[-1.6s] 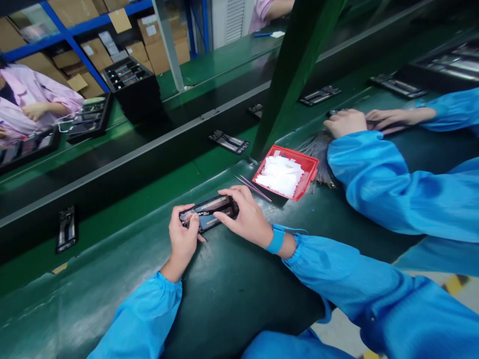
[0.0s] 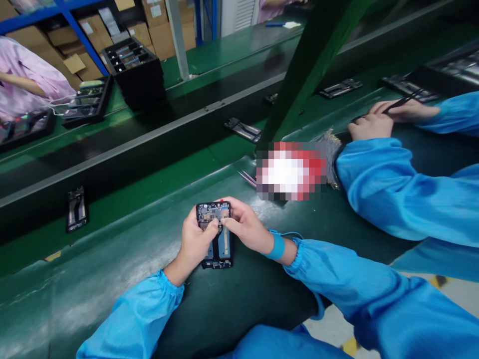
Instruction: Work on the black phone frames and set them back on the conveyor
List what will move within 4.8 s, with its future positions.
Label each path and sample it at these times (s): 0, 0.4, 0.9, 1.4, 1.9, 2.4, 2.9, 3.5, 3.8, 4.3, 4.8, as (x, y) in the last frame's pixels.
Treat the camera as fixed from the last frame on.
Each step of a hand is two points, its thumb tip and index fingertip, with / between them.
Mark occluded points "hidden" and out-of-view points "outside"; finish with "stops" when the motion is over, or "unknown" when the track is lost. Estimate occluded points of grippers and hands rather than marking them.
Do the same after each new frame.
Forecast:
black phone frame: (215, 235) (210, 224) (200, 222) (213, 196) (158, 178) (169, 166) stops
black phone frame: (76, 209) (76, 209) (76, 209) (76, 209) (76, 209) (79, 204) (190, 210) (199, 200) (204, 199) (204, 198) (211, 197)
left hand: (220, 220)/(213, 211) (216, 217)/(201, 196) (200, 208)/(190, 197) (208, 212)/(203, 196) (160, 190)/(141, 174) (122, 204)/(88, 188) (203, 213)/(202, 211) (200, 209)/(199, 202) stops
right hand: (218, 222)/(212, 208) (217, 206)/(207, 199) (214, 228)/(204, 199) (217, 208)/(218, 191) (213, 217)/(211, 206) (211, 221)/(211, 219) (220, 208)/(222, 204) (212, 218)/(210, 218) (213, 217)/(212, 221) (212, 217)/(210, 218) (212, 216)/(214, 220)

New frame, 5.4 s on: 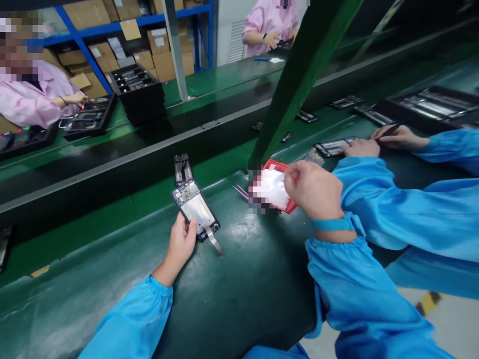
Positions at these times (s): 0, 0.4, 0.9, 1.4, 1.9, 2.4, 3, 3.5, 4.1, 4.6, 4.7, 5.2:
black phone frame: (196, 210) (193, 219) (217, 220) (217, 221) (217, 221) (215, 221) (216, 222) (215, 221) (208, 215) (209, 211) (211, 212) (216, 216)
left hand: (195, 218)/(194, 209) (185, 213)/(181, 208) (206, 224)/(201, 210) (209, 225)/(201, 212) (210, 225)/(203, 212) (209, 225)/(200, 213) (209, 223)/(203, 215) (209, 221)/(203, 214) (199, 214)/(193, 209) (194, 213)/(189, 207) (197, 216)/(193, 209) (207, 224)/(200, 215)
right hand: (283, 171)/(279, 172) (214, 232)/(204, 235) (215, 219)/(212, 222) (213, 220)/(210, 223) (215, 218)/(211, 220) (214, 222)/(210, 221) (213, 223)/(209, 223) (213, 223)/(208, 221) (219, 219)/(209, 213) (224, 207)/(223, 193) (221, 209)/(223, 193) (210, 218)/(222, 196)

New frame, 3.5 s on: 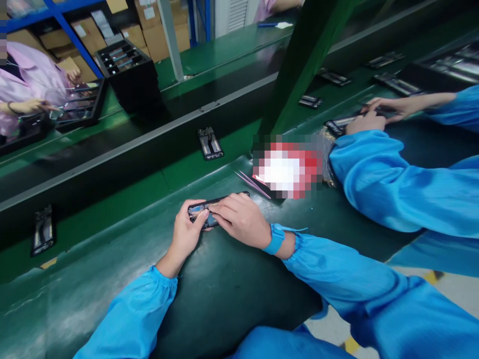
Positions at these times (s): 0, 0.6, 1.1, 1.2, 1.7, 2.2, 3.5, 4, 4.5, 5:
black phone frame: (216, 211) (208, 205) (207, 202) (209, 203) (215, 206) (210, 208) (216, 230) (212, 232) (212, 233) (215, 217)
left hand: (210, 211)/(204, 204) (199, 204)/(194, 199) (194, 203)/(189, 197) (197, 206)/(193, 199) (208, 214)/(200, 205) (202, 208)/(195, 202) (218, 218)/(211, 206) (213, 215)/(207, 205) (211, 214)/(204, 206) (208, 214)/(198, 194)
right hand: (214, 212)/(209, 211) (220, 209)/(210, 203) (226, 196)/(224, 181) (223, 197)/(224, 181) (211, 207)/(223, 184) (214, 206)/(219, 185) (215, 215)/(213, 207) (215, 216)/(209, 202) (212, 217)/(209, 214) (217, 203)/(206, 204)

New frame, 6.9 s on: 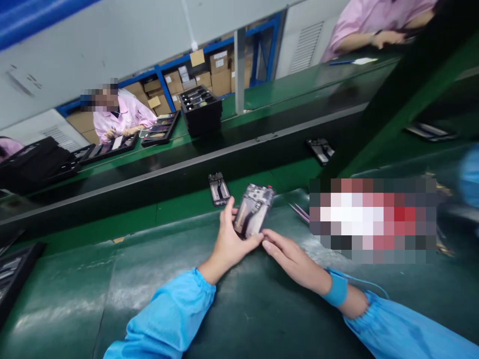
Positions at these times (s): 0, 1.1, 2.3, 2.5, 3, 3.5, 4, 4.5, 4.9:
black phone frame: (253, 210) (260, 215) (273, 223) (275, 227) (279, 227) stops
left hand: (253, 229)/(227, 197) (248, 224)/(244, 218) (250, 222)/(240, 209) (254, 227)/(246, 213) (260, 232)/(248, 214) (262, 232)/(251, 219) stops
right hand: (262, 240)/(256, 242) (260, 240)/(262, 244) (276, 228)/(268, 227) (270, 231)/(261, 225) (268, 234)/(263, 229) (266, 235)/(261, 232) (268, 234)/(262, 232) (269, 232)/(260, 227) (268, 232)/(262, 228)

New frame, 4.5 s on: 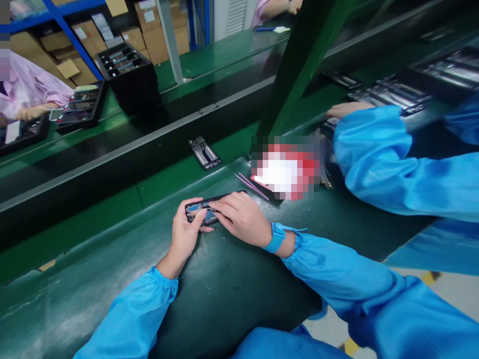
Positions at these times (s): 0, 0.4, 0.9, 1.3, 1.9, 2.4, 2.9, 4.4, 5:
black phone frame: (214, 209) (214, 208) (214, 208) (204, 204) (208, 201) (214, 205) (214, 206) (213, 231) (213, 231)
left hand: (206, 210)/(198, 200) (207, 211)/(198, 201) (208, 211)/(199, 201) (195, 202)/(187, 196) (197, 205)/(189, 197) (207, 216)/(199, 205) (206, 214)/(199, 204) (218, 220)/(208, 206) (213, 216)/(207, 207)
right hand: (217, 210)/(209, 208) (216, 210)/(211, 208) (217, 210)/(210, 207) (223, 204)/(213, 194) (224, 196)/(224, 179) (211, 206)/(223, 180) (212, 209)/(220, 185) (213, 216)/(211, 210) (214, 217)/(211, 212)

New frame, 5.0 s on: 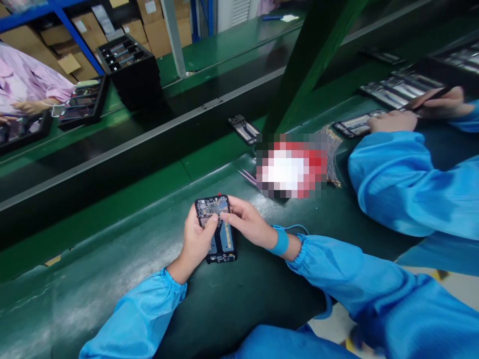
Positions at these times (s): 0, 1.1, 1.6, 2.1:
black phone frame: (216, 229) (216, 214) (217, 202) (135, 190)
left hand: (217, 214)/(211, 204) (217, 218)/(195, 188) (211, 209)/(201, 191) (135, 195)/(124, 184)
right hand: (218, 215)/(215, 210) (219, 202)/(209, 203) (221, 200)/(217, 191) (212, 221)/(209, 217)

